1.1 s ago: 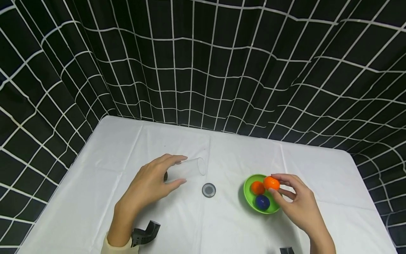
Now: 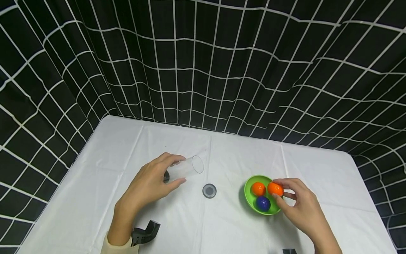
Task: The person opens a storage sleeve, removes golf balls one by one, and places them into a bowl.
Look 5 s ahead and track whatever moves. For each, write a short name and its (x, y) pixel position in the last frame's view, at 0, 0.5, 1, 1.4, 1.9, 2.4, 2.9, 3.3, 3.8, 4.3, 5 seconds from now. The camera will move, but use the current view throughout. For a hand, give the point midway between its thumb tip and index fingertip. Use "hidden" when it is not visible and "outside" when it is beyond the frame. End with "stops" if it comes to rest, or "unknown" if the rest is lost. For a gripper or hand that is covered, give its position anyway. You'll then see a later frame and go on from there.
clear plastic tube with dark base: (183, 169) (182, 170) (182, 169) (181, 169) (180, 169) (181, 170) (179, 171) (181, 171) (181, 173) (181, 174) (174, 176)
orange golf ball: (275, 189) (269, 196) stops
left hand: (195, 166) (195, 166) (195, 166) (195, 166) (194, 166) (194, 169) (193, 169) (194, 170) (196, 171) (195, 172) (189, 174)
right hand: (275, 184) (278, 180) (278, 179) (279, 178) (279, 177) (282, 176) (281, 176) (281, 177) (285, 178) (290, 178) (291, 178)

